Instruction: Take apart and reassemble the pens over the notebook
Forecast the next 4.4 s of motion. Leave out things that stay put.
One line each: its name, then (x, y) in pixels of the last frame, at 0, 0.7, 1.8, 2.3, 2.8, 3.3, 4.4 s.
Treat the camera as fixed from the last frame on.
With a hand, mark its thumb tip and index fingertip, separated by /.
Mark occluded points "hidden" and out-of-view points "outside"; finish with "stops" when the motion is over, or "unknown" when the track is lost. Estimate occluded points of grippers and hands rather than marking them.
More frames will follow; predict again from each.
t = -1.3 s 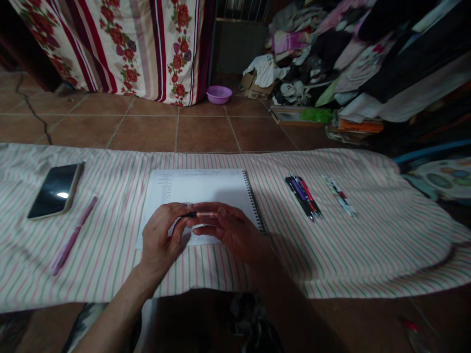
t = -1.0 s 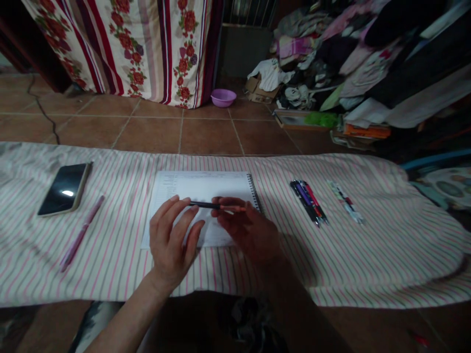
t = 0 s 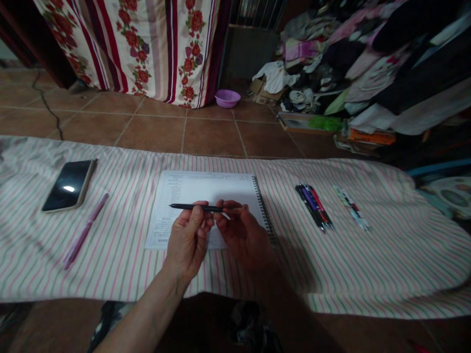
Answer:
black and peach pen: (207, 208) (220, 215) (276, 218) (260, 219) (269, 216) (290, 208) (321, 214)
left hand: (205, 203)/(205, 205) (217, 215)/(218, 217) (191, 228)/(194, 222) stops
right hand: (243, 205)/(232, 208) (222, 208)/(213, 204) (251, 212)/(248, 214) (240, 216)/(238, 219) (248, 214)/(246, 219) (274, 205)/(265, 219) (318, 216)/(318, 212)

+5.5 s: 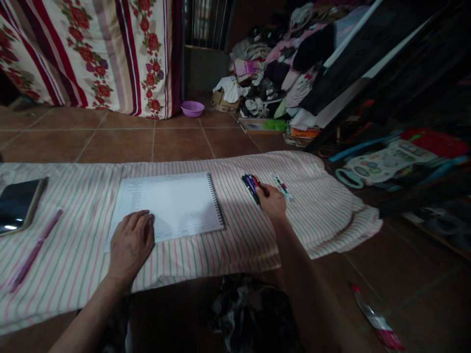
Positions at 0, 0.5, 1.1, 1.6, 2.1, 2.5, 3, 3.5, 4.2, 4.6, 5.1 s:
bunch of colored pens: (252, 186) (249, 187) (244, 187) (241, 191) (241, 188) (242, 191) (244, 194) (243, 193) (238, 186) (241, 193) (241, 193)
left hand: (152, 223)/(154, 217) (151, 223)/(154, 217) (152, 223)/(153, 217) (151, 223)/(153, 217) (151, 223)/(153, 217) (151, 224)/(154, 218) (151, 223)/(154, 217) (151, 224)/(153, 217) (150, 223)/(155, 217) (151, 222)/(156, 218) (42, 230)/(36, 226)
right hand: (258, 188)/(259, 186) (248, 193)/(248, 183) (247, 191)/(248, 184) (240, 196)/(245, 187) (241, 194)/(245, 182) (239, 197)/(246, 187) (259, 207)/(257, 202) (255, 203)/(253, 201) (238, 192)/(239, 181) (219, 189)/(222, 181) (171, 198)/(172, 191)

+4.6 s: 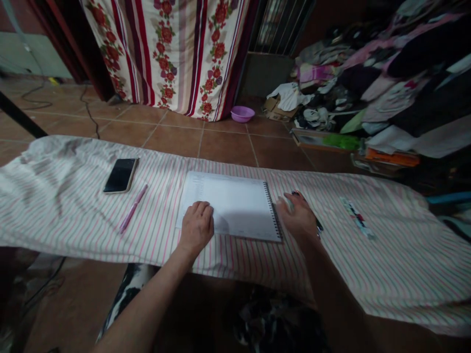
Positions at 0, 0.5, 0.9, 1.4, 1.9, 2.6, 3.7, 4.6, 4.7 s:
pink pen body: (133, 209) (133, 209) (137, 200) (160, 193) (220, 205) (221, 206) (218, 208) stops
pink pen barrel half: hidden hidden hidden hidden hidden (240, 199) (251, 200) stops
left hand: (211, 215)/(215, 213) (140, 198)/(135, 194) (141, 200)/(136, 201) (160, 196)/(158, 196) (221, 207)/(221, 207) (220, 209)/(223, 207) (218, 211)/(222, 206) (216, 210)/(218, 206) (215, 210)/(217, 206)
right hand: (279, 202)/(281, 195) (239, 199)/(236, 193) (236, 200)/(233, 195) (229, 201)/(226, 197) (226, 197)/(222, 203) (231, 197)/(229, 204) (246, 198)/(245, 202) (250, 198)/(253, 200) (251, 198)/(253, 201)

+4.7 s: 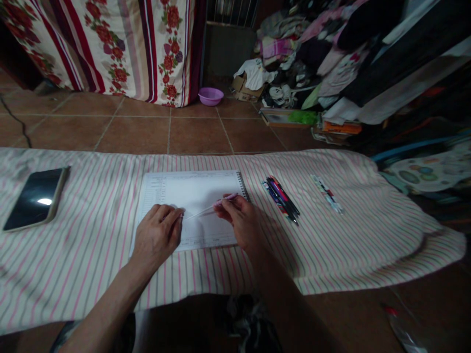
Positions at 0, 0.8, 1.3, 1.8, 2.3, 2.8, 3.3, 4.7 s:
left hand: (181, 219)/(184, 212) (204, 218)/(204, 208) (202, 216)/(199, 214) (198, 216)/(195, 212) (196, 216)/(195, 212) (195, 215)/(195, 212) (195, 215)/(195, 211) (190, 216)/(194, 202)
right hand: (221, 197)/(225, 199) (226, 198)/(226, 198) (230, 197)/(230, 201) (231, 196)/(234, 197) (233, 195)/(237, 196) (235, 192)/(235, 196) (236, 193)/(237, 193) (232, 201)/(228, 197)

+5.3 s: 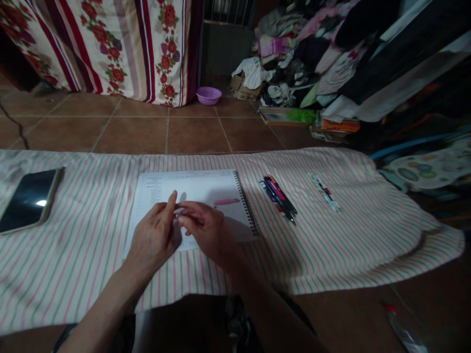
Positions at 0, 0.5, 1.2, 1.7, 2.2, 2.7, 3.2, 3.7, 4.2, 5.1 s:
pink pen body: (177, 212) (161, 210) (157, 210) (153, 210) (150, 208) (153, 209) (150, 208) (145, 207) (147, 208) (155, 214)
left hand: (177, 223)/(180, 191) (163, 212)/(161, 201) (162, 207)/(161, 203) (153, 206)/(156, 200) (149, 204)/(152, 199) (153, 206)/(157, 201) (148, 204)/(152, 200) (148, 202)/(146, 195) (150, 203)/(145, 196) (154, 212)/(153, 206)
right hand: (179, 219)/(174, 208) (176, 206)/(177, 207) (174, 215)/(173, 212) (173, 216)/(172, 213) (175, 216)/(175, 213) (172, 217)/(174, 214) (174, 216)/(176, 213) (174, 214)/(176, 212) (176, 213)/(178, 211) (178, 212)/(179, 210)

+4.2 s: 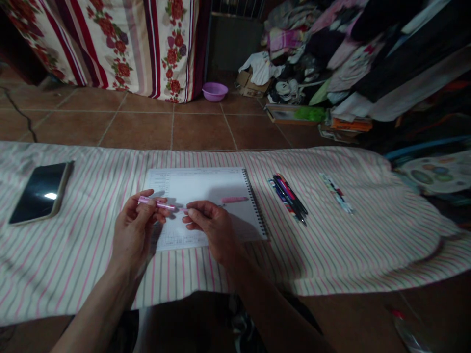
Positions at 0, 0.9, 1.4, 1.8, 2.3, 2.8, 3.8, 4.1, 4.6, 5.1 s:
pink pen body: (157, 204) (164, 210) (165, 214) (165, 214) (169, 217) (170, 215) (172, 214) stops
left hand: (161, 199)/(154, 192) (163, 208)/(162, 202) (170, 217)/(167, 207) (172, 216)/(171, 205) (177, 217)/(183, 213) (177, 216)/(181, 213) (178, 216)/(181, 212) (178, 217)/(181, 212) (179, 217)/(180, 212) (180, 214)/(178, 210)

